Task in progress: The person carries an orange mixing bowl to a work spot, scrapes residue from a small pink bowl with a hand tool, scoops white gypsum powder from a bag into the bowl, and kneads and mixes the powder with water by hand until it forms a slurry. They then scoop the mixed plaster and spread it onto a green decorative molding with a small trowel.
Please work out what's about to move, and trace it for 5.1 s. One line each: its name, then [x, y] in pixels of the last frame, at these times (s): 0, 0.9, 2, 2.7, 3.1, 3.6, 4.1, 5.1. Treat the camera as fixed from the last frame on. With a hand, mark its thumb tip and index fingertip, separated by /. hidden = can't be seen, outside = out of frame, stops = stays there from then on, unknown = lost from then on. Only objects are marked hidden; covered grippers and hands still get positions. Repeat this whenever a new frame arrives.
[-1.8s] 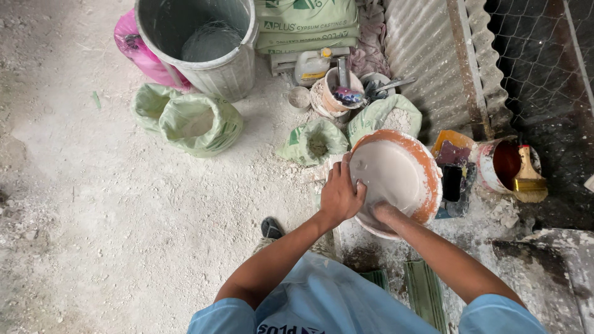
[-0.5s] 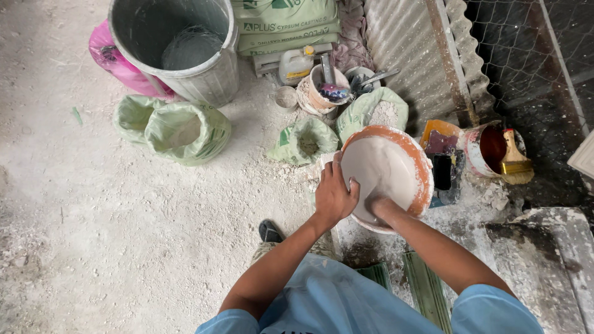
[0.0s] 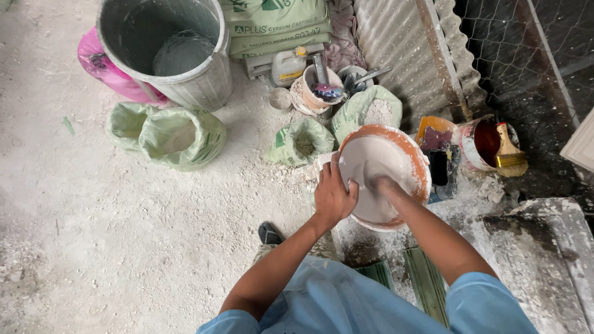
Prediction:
right hand: [360, 166]/[359, 166] [350, 187]/[350, 188] [353, 199]/[352, 199] [357, 198]/[356, 197] [359, 174]/[357, 173] [358, 203]/[356, 201] [357, 189]/[356, 187] [381, 169]/[381, 164]

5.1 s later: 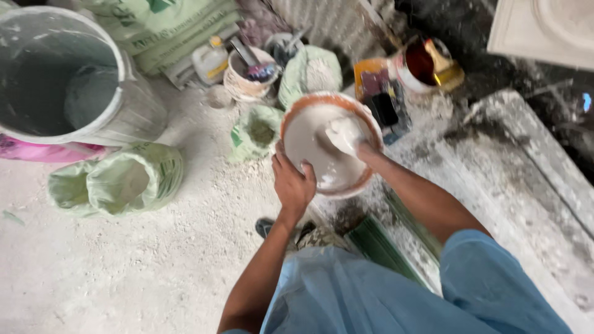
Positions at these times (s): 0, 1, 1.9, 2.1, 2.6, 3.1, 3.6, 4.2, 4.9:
orange mixing bowl: [330, 145] [297, 133] stops
black plastic scoop: [383, 109] [388, 114] [362, 121] [326, 133] [317, 143] [339, 143] [434, 198] [411, 203] [425, 228]
left hand: [305, 164]/[278, 141] [383, 111]/[348, 123] [329, 117]/[324, 90] [304, 141]/[314, 118] [312, 140]/[305, 129] [307, 130]/[309, 122] [388, 176]/[392, 164] [385, 185]/[391, 175] [394, 205]/[401, 195]
right hand: [331, 129]/[329, 125] [418, 246]/[415, 243] [423, 248]/[419, 245] [414, 243]/[411, 240] [415, 252]/[411, 248] [416, 264]/[413, 260] [423, 299]/[421, 296] outside outside

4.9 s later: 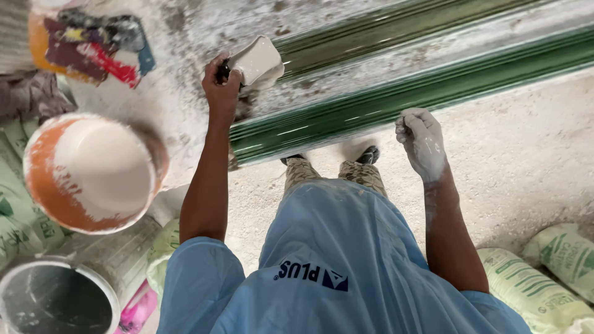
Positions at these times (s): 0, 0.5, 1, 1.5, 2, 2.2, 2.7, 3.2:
black plastic scoop: [253, 62] [377, 16] outside outside outside outside outside outside
left hand: [235, 71]/[227, 56] [361, 20]/[357, 5] outside outside outside outside outside outside
right hand: [409, 116]/[406, 116] [532, 109]/[527, 108] outside outside outside outside outside outside

